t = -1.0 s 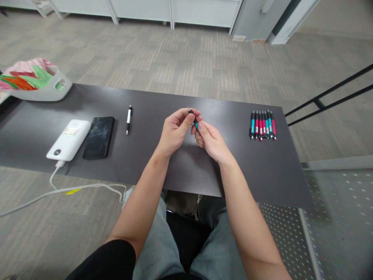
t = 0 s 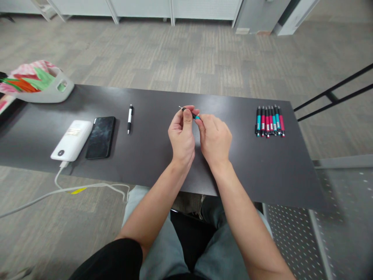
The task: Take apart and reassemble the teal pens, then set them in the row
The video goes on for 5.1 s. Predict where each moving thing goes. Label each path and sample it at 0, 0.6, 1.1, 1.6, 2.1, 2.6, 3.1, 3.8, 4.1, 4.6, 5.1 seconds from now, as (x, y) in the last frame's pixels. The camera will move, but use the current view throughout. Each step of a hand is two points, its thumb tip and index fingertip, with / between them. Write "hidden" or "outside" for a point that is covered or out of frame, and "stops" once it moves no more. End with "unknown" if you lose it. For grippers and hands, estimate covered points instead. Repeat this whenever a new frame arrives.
teal pen barrel: (198, 118) (198, 133) (196, 120) (199, 127) (199, 124) (197, 123) (202, 128) (217, 123) (215, 121) stops
black pen grip: (188, 112) (192, 115) (188, 108) (186, 113) (186, 112) (187, 112) (178, 107) (177, 118) stops
white ink refill: hidden hidden hidden hidden hidden hidden (187, 118) (201, 112) (200, 111) (199, 110) (197, 111)
left hand: (190, 105)/(192, 110) (191, 105)/(199, 109) (194, 104)/(195, 111) (193, 106)/(185, 113) (192, 106)/(185, 112) (192, 105)/(184, 112) (179, 98)/(174, 105) (179, 115)/(180, 110) (182, 119)/(182, 116) (180, 125)/(179, 118) (180, 119)/(177, 122)
right hand: (196, 119)/(192, 122) (191, 119)/(196, 138) (193, 117)/(189, 122) (186, 125)/(194, 124) (188, 125)/(194, 122) (189, 122)/(193, 121) (188, 123)/(188, 126) (202, 116)/(202, 119) (201, 115)/(201, 118) stops

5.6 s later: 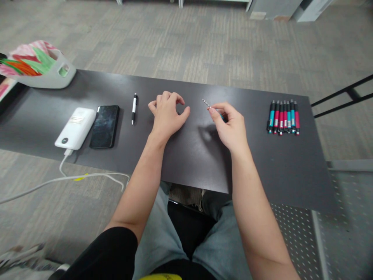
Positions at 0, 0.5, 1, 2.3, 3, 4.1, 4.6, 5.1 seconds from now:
teal pen barrel: (223, 116) (216, 118) (217, 118) (228, 115) stops
white ink refill: (206, 103) (202, 110) (201, 110) (211, 104) stops
small pen spring: (205, 102) (200, 109) (199, 108) hidden hidden (194, 121) (190, 119) (186, 117)
left hand: (189, 108)/(184, 105) (206, 103)/(197, 108) (202, 99)/(195, 107) (190, 96)/(184, 99) (192, 113)/(195, 115) (192, 122)/(193, 119) (194, 118)/(189, 120) (178, 125)/(187, 110)
right hand: (208, 109)/(207, 113) (203, 113)/(202, 118) (204, 113)/(202, 118) (217, 109)/(214, 115) stops

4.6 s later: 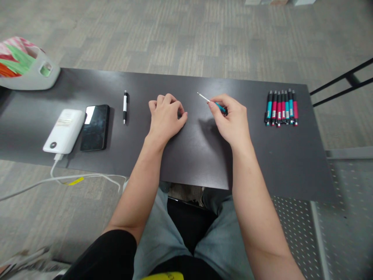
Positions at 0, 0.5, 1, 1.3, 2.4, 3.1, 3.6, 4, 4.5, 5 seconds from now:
teal pen barrel: (221, 107) (221, 110) (221, 110) (221, 110) (219, 111) (218, 112) (217, 112) (211, 115) (215, 113) (206, 117)
black pen grip: (180, 115) (173, 110) (170, 114) (174, 113) stops
white ink refill: (203, 97) (203, 99) (203, 99) (203, 99) (200, 101) (199, 102) (198, 104) (194, 110) (184, 96) (182, 120)
small pen spring: (185, 115) (180, 113) (175, 112) (178, 112) stops
left hand: (188, 114)/(184, 116) (173, 122)/(181, 106) (178, 120)/(183, 108) (182, 119)/(183, 109) (172, 112)/(174, 112) (175, 113)/(175, 112) (174, 109)/(173, 106) (191, 109)/(190, 110) (174, 90)/(169, 96) (192, 97)/(183, 104)
right hand: (208, 102)/(206, 107) (209, 103)/(207, 109) (208, 104)/(207, 109) (209, 104)/(207, 109) (207, 106)/(204, 111) (206, 107)/(203, 111) (204, 108)/(202, 113) (197, 113)/(195, 117) (204, 110)/(202, 113) (195, 118)/(193, 120)

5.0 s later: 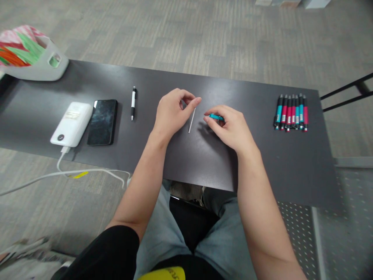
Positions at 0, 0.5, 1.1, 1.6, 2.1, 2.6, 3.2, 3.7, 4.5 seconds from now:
teal pen barrel: (216, 117) (205, 125) (204, 126) (215, 115) (216, 121) (218, 118) (221, 107) (221, 107) (212, 113)
left hand: (203, 97)/(193, 103) (188, 118)/(179, 104) (196, 128)/(184, 101) (192, 119)/(186, 97) (192, 110)/(189, 98) (192, 106)/(189, 101) (192, 109)/(190, 104) (212, 119)/(211, 107) (224, 113)/(217, 115)
right hand: (204, 118)/(202, 120) (196, 128)/(191, 125) (195, 128)/(189, 125) (209, 117)/(205, 116) (208, 124)/(209, 121) (207, 119)/(209, 120) (206, 109)/(213, 109) (212, 102)/(218, 107) (205, 105)/(209, 108)

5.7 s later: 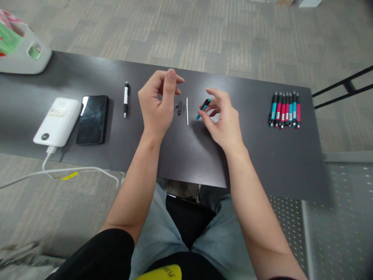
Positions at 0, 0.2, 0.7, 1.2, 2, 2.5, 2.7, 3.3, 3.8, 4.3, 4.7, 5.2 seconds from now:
teal pen barrel: (203, 108) (215, 100) (204, 108) (205, 112) (195, 111) (195, 111) (195, 111) (213, 113) (231, 94) (270, 86) (206, 115) (206, 112)
white ink refill: (188, 111) (188, 111) (188, 111) (188, 111) (188, 111) (188, 111) (188, 111) (193, 113) (202, 118) (212, 105) (191, 58) (181, 74)
left hand: (177, 69)/(185, 86) (177, 68)/(183, 86) (182, 73)/(177, 85) (184, 80)/(176, 89) (182, 84)/(177, 91) (182, 106)/(171, 103) (188, 116)/(175, 99) (194, 128)/(188, 118) (192, 122)/(190, 125) (192, 110)/(194, 115) (193, 84)/(190, 80) (197, 92)/(192, 93)
right hand: (199, 112)/(207, 89) (212, 106)/(225, 82) (200, 111)/(202, 97) (199, 114)/(198, 113) (204, 112)/(204, 102) (206, 116)/(204, 107) (198, 121)/(190, 110) (211, 117)/(214, 112) (227, 95)/(233, 98) (270, 79)/(263, 83) (202, 120)/(200, 115) (202, 117)/(201, 113)

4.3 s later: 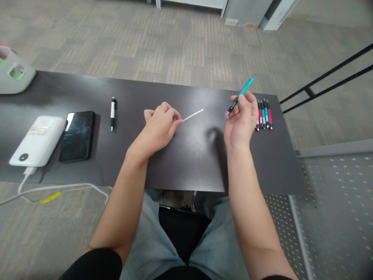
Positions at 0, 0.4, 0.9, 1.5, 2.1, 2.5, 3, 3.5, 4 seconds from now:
teal pen barrel: (240, 96) (190, 124) (189, 121) (188, 121) (186, 121) (186, 121) (185, 121) (185, 120) (190, 117)
white ink refill: (192, 115) (165, 80) (160, 92) (172, 102) (171, 104) (170, 104) (170, 104) (172, 105) (176, 99)
left hand: (177, 120)/(180, 124) (172, 99)/(171, 94) (177, 104)/(174, 105) (179, 102)/(172, 100) (175, 102)/(171, 102) (176, 102)/(171, 103) (176, 101)/(172, 101) (178, 104)/(175, 102) (171, 119)/(172, 114)
right hand: (238, 91)/(234, 94) (186, 128)/(184, 124) (186, 126)/(184, 122) (185, 125)/(183, 122) (184, 124)/(182, 122) (184, 124)/(183, 123) (183, 123)/(182, 124) (184, 123)/(182, 124) (186, 118)/(185, 118)

